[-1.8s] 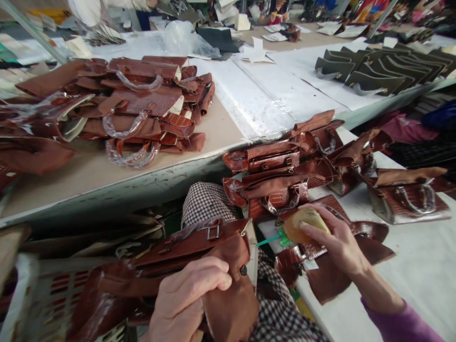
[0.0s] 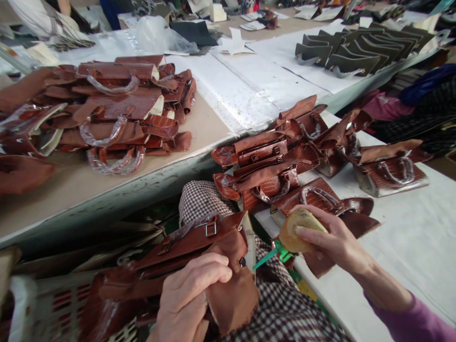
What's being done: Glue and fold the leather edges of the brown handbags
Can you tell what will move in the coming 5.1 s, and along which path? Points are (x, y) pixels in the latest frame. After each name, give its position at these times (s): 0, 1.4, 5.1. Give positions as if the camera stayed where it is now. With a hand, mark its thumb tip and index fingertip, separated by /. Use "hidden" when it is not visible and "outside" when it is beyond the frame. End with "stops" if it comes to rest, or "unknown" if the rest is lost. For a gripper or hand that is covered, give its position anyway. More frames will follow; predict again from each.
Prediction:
yellow glue bottle with green nozzle: (298, 232) (313, 252) (286, 174)
brown crocodile-pattern handbag: (114, 109) (114, 109) (188, 249)
left hand: (217, 293)/(225, 283) (210, 280)/(226, 275) (99, 201)/(114, 207)
right hand: (295, 228)/(291, 217) (314, 247)/(301, 231) (297, 167)/(273, 158)

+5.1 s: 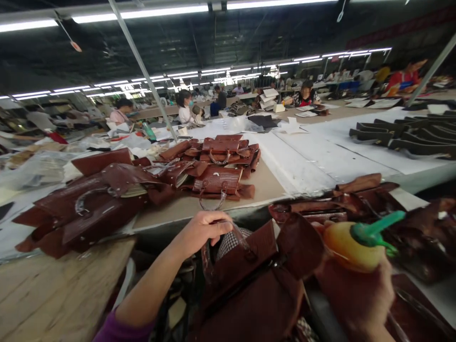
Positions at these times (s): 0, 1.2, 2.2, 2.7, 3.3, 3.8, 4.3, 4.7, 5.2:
yellow glue bottle with green nozzle: (354, 245) (310, 224) (339, 235) (358, 243) (354, 277) (343, 270) (348, 283) (349, 277) (347, 277)
brown crocodile-pattern handbag: (253, 285) hidden hidden (241, 280) (257, 289) (259, 287) stops
right hand: (364, 242)/(340, 228) (324, 218)/(298, 228) unknown

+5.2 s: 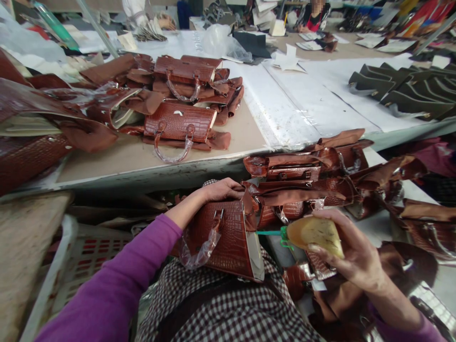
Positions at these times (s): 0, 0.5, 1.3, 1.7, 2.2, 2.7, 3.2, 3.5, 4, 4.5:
yellow glue bottle with green nozzle: (312, 235) (313, 255) (357, 245) (334, 245) (316, 240) (316, 244) (313, 248) (314, 248) (326, 257) (316, 261)
brown crocodile-pattern handbag: (222, 237) (222, 237) (218, 231) (215, 225) (215, 228) (210, 237) (209, 240) (207, 241) (206, 246) (202, 257)
left hand: (247, 199)/(235, 199) (247, 199)/(233, 197) (235, 189)/(232, 193) (232, 193)/(239, 204) (232, 203)/(238, 215) (230, 217)/(237, 228) (232, 220)/(238, 231) (233, 221)/(238, 231) (231, 235)/(239, 243) (227, 251)/(237, 259)
right hand: (313, 243)/(316, 219) (313, 259)/(309, 233) (367, 244)/(351, 225) (337, 245)/(338, 227) (316, 240)/(317, 226) (315, 243)/(317, 231) (313, 248)/(314, 235) (314, 249)/(317, 235) (329, 252)/(323, 240) (317, 259)/(319, 245)

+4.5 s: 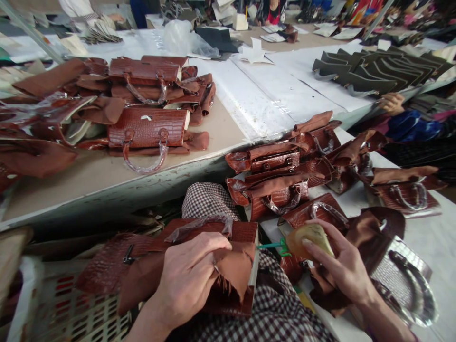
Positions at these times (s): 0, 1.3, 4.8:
yellow glue bottle with green nozzle: (307, 242) (311, 265) hidden
right hand: (307, 240)/(308, 227) (311, 253)/(302, 242) unknown

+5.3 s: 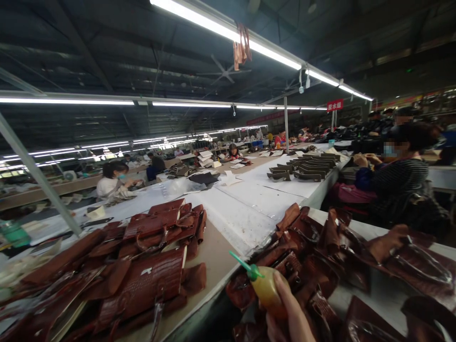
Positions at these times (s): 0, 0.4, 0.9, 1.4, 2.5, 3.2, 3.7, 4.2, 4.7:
yellow glue bottle with green nozzle: hidden (268, 298) outside outside outside outside outside outside outside

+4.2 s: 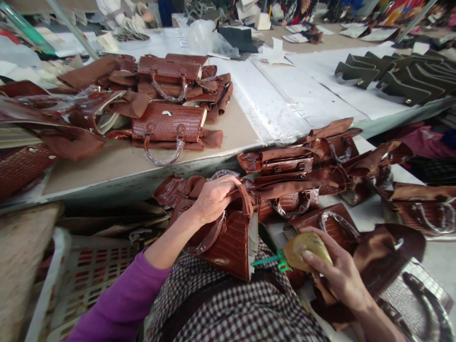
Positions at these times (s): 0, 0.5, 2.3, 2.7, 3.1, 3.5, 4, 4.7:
yellow glue bottle with green nozzle: (304, 252) (307, 259) (230, 128) (234, 126) stops
brown crocodile-pattern handbag: (215, 236) (216, 234) hidden (205, 224) (210, 223) (210, 224) (208, 226) (195, 222)
small pale wiping scrap: hidden hidden hidden (275, 203) hidden hidden hidden (239, 168)
right hand: (304, 250)/(303, 234) (306, 256)/(304, 239) (229, 111)/(231, 112) (273, 206)/(275, 218) (265, 252)/(262, 263) (257, 259)/(259, 268) (259, 255)/(264, 267) (244, 163)/(241, 171)

